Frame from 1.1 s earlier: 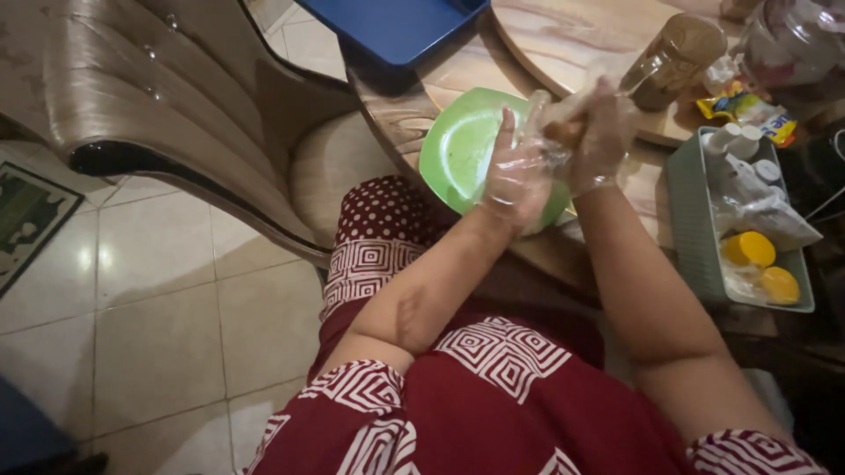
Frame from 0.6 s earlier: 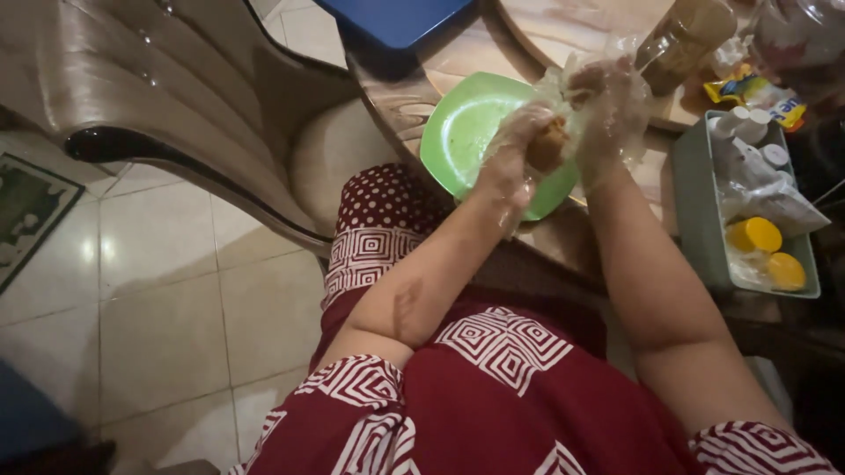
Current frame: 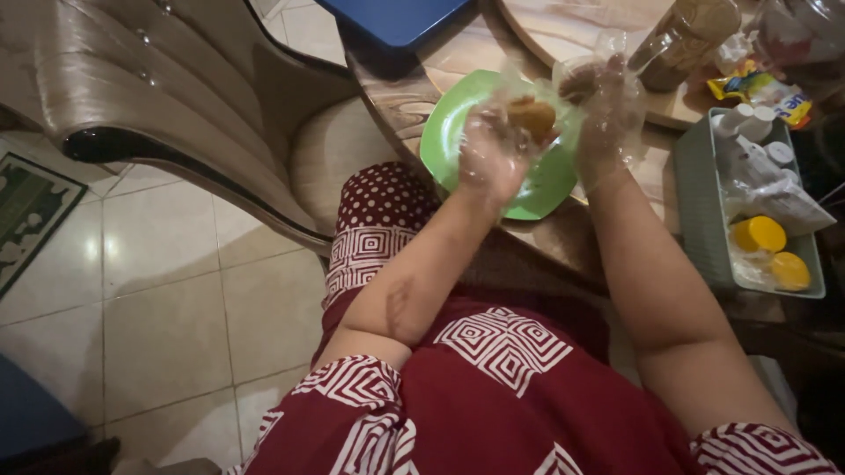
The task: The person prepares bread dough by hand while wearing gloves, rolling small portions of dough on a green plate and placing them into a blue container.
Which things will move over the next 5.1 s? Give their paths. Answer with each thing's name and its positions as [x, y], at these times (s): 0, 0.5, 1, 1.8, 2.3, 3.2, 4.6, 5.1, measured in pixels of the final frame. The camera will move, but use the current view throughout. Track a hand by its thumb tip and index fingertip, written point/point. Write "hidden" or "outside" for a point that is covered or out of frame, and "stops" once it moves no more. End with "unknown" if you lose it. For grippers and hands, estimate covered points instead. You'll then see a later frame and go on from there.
brown dough ball: [531, 119] [501, 118] hidden hidden [532, 124] [532, 124] hidden hidden
left hand: [502, 106]/[509, 86] [492, 89]/[503, 85] [498, 101]/[511, 96] [477, 105]/[535, 101] [418, 105]/[454, 79] [422, 108]/[463, 47] [558, 137]/[529, 158] [550, 136]/[537, 143]
right hand: [621, 62]/[577, 83] [617, 56]/[566, 91] [607, 54]/[562, 90] [524, 110]/[539, 115] [546, 91]/[543, 92] [465, 249]/[457, 264] [561, 102]/[555, 98] [566, 109]/[557, 99]

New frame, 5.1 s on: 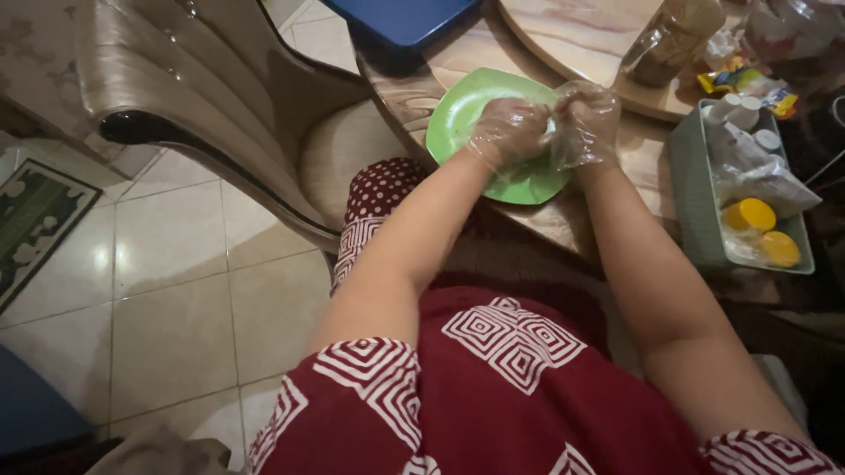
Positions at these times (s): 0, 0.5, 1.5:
left hand: [555, 127]/[542, 135] [473, 118]/[481, 75] [490, 110]/[456, 98]
right hand: [570, 105]/[560, 95] [511, 131]/[505, 107] [506, 101]/[510, 105]

